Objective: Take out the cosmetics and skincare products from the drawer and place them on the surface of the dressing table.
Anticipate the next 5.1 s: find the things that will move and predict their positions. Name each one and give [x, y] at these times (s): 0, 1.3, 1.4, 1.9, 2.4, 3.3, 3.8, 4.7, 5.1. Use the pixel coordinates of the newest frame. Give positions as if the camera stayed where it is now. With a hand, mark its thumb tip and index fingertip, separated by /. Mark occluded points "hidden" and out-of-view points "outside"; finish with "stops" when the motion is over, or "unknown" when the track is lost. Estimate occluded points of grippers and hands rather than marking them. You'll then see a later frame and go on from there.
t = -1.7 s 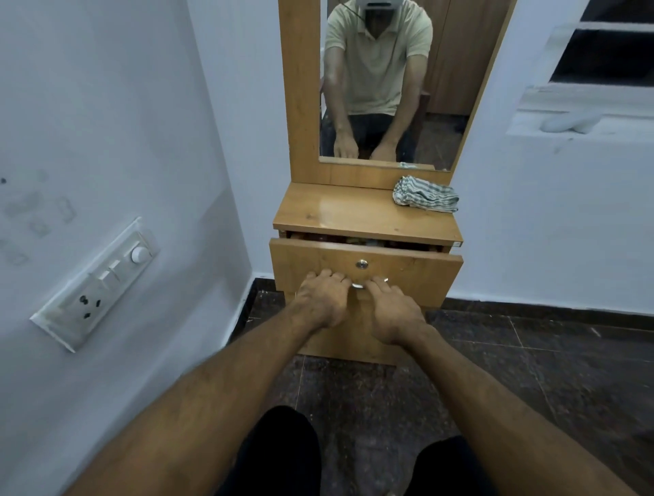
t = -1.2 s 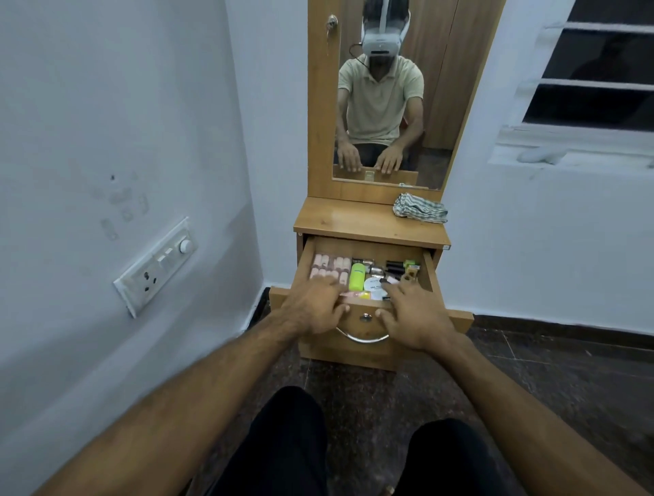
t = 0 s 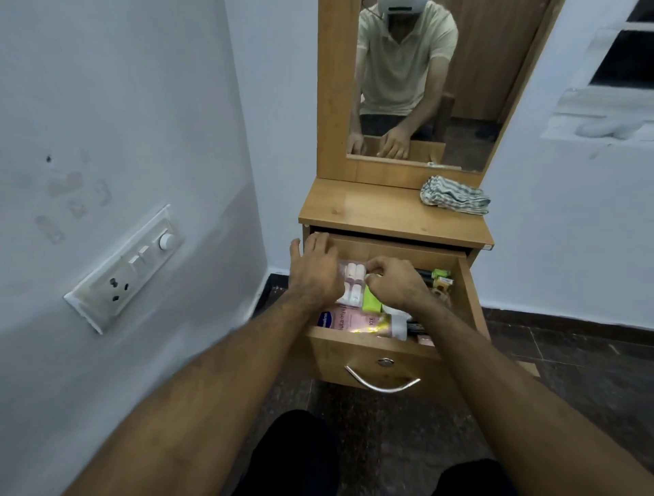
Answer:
clear box of pink press-on nails: [347, 283] [344, 273] [344, 266] [358, 225] [345, 185] [339, 182] [348, 185] stops
pink Vaseline lotion tube: [360, 322] [360, 322] [360, 322] [360, 322] [360, 322] [360, 322] [357, 297] [336, 168] [324, 162]
left hand: [341, 276]/[335, 255] [347, 293]/[330, 270] [350, 288]/[329, 265] [323, 221]/[328, 207] [323, 191]/[326, 183] [339, 201]/[343, 193] [339, 244]/[342, 241] [337, 196]/[328, 174] [322, 187]/[316, 169]
right hand: [368, 278]/[363, 269] [352, 269]/[365, 262] [349, 264]/[362, 257] [376, 229]/[369, 228] [357, 188]/[364, 188] [349, 236]/[355, 221] [340, 302]/[344, 296] [339, 210]/[342, 175] [328, 204]/[330, 189]

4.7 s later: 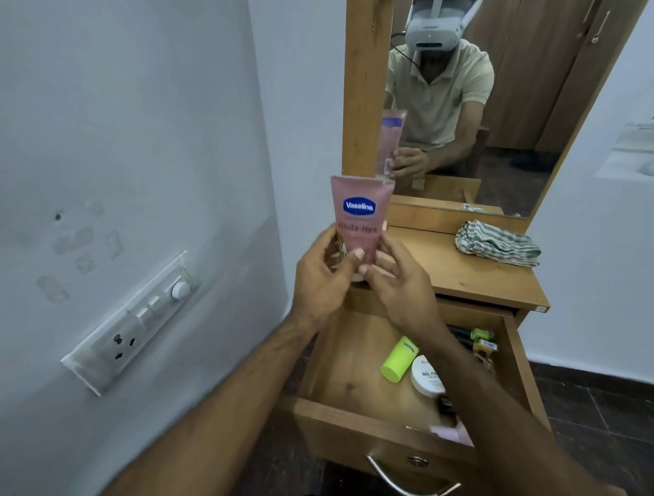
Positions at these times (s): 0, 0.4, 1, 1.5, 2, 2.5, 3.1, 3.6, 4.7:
pink Vaseline lotion tube: [360, 223] [347, 211] stops
neon green cosmetic stick: [400, 359] [400, 359] [402, 358] [388, 325] [421, 249] [404, 218] stops
silver nail polish bottle: [423, 338] [423, 338] [423, 338] [423, 338] [423, 338] [423, 338] [423, 338] [410, 317] [403, 247]
left hand: [361, 250]/[351, 225] [345, 236]/[338, 216] [404, 359]/[392, 344] [388, 318]/[382, 307] [390, 303]/[380, 274] [395, 328]/[386, 283] [382, 344]/[394, 311] [394, 328]/[395, 303] [386, 324]/[392, 304]
right hand: [363, 267]/[367, 228] [350, 253]/[354, 236] [403, 338]/[411, 329] [393, 351]/[384, 322] [406, 268]/[420, 253] [402, 239]/[411, 234] [414, 326]/[413, 327] [405, 319]/[407, 316] [396, 248]/[403, 240]

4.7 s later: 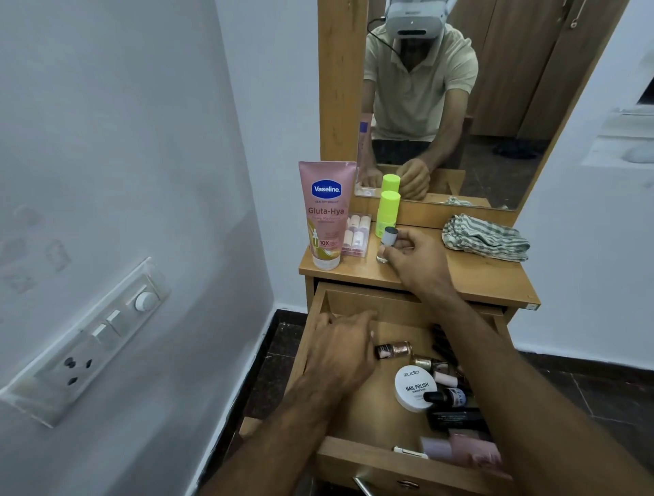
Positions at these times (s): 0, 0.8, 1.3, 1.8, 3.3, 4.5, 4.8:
silver nail polish bottle: [387, 244] [382, 229] stops
rose-gold nail polish with dark cap: [392, 350] [392, 350] [392, 350] [392, 350] [381, 301] [383, 243] [383, 243]
left hand: [371, 328]/[378, 306] [375, 341]/[379, 318] [376, 345]/[377, 322] [369, 348]/[373, 327] [378, 312]/[377, 299] [372, 341]/[378, 327] [372, 341]/[378, 329]
right hand: [381, 246]/[388, 236] [376, 236]/[389, 231] [380, 240]/[388, 235] [399, 260]/[398, 249] [377, 305]/[377, 298] [412, 407]/[402, 361] [405, 406]/[398, 358]

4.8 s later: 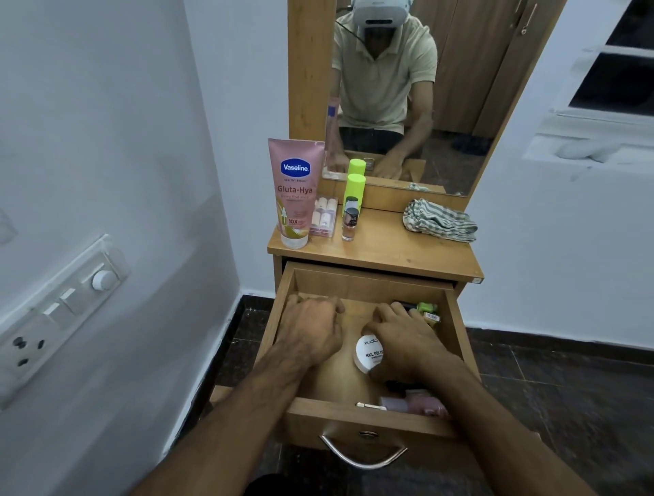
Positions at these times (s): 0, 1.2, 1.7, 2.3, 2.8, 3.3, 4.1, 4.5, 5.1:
round white nail polish remover tub: [372, 353] [370, 227] stops
gold nail polish with dark cap: [388, 334] [388, 334] [384, 339] [362, 308] [355, 301] [366, 238] [352, 234] stops
black nail polish with blue-white label: [399, 364] [399, 364] [399, 364] [399, 364] [399, 364] [399, 364] [399, 364] [391, 338] [369, 235]
left hand: [338, 315]/[344, 305] [337, 312]/[342, 303] [336, 315]/[345, 303] [361, 319]/[355, 313] [350, 303]/[354, 283] [341, 297]/[344, 265] [348, 337]/[355, 326] [348, 340]/[355, 334] [346, 338]/[351, 337]
right hand: [367, 372]/[362, 331] [377, 236]/[383, 211] [387, 340]/[382, 331] [366, 308]/[364, 284] [365, 317]/[367, 307] [353, 248]/[360, 238] [381, 355]/[376, 347] [377, 337]/[380, 335] [368, 230]/[373, 216]

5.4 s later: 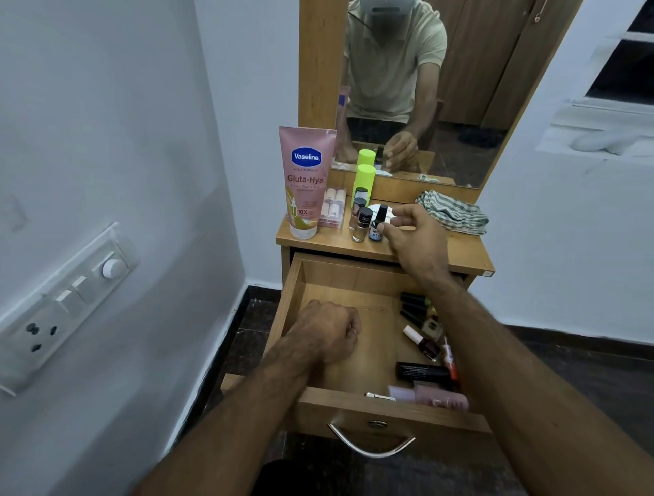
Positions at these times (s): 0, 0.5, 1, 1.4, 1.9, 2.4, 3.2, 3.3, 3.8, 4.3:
dark nail polish with pale pink cap: [421, 343] [407, 338] [378, 307] [376, 292] [378, 231] [379, 251] [377, 308] [374, 294] stops
left hand: [354, 330]/[360, 328] [356, 329]/[361, 326] [377, 323]/[365, 319] [373, 303]/[366, 298] [360, 295]/[361, 279] [362, 303]/[365, 287] [356, 316]/[361, 303] [363, 313]/[359, 304] [377, 301]/[360, 294] [366, 304]/[363, 294]
right hand: [382, 221]/[394, 211] [407, 329]/[408, 324] [378, 301]/[379, 294] [371, 304]/[372, 295] [371, 235]/[380, 229] [428, 251]/[429, 252] [376, 316]/[378, 307] [373, 304]/[372, 298] [374, 291]/[370, 283] [375, 293]/[366, 282]

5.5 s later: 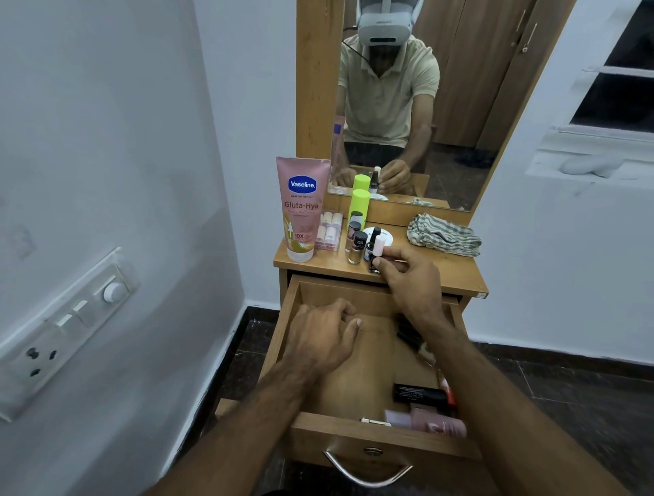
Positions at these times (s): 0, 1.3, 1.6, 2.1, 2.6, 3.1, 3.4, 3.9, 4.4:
square beige nail polish with black cap: [422, 349] [422, 349] [422, 349] [397, 332] [419, 289] [419, 241] [414, 242] [402, 246] [402, 246]
left hand: [360, 314]/[354, 306] [354, 329]/[356, 318] [353, 331]/[356, 320] [365, 339]/[364, 325] [400, 307]/[388, 284] [399, 258]/[412, 252] [396, 268]/[396, 248] [396, 282]/[397, 264] [399, 285]/[400, 269]
right hand: [379, 258]/[383, 246] [412, 337]/[407, 316] [408, 342]/[403, 327] [389, 332]/[382, 320] [405, 279]/[411, 257] [414, 250]/[409, 230] [407, 255]/[405, 244] [425, 288]/[423, 281] [416, 334]/[412, 326]

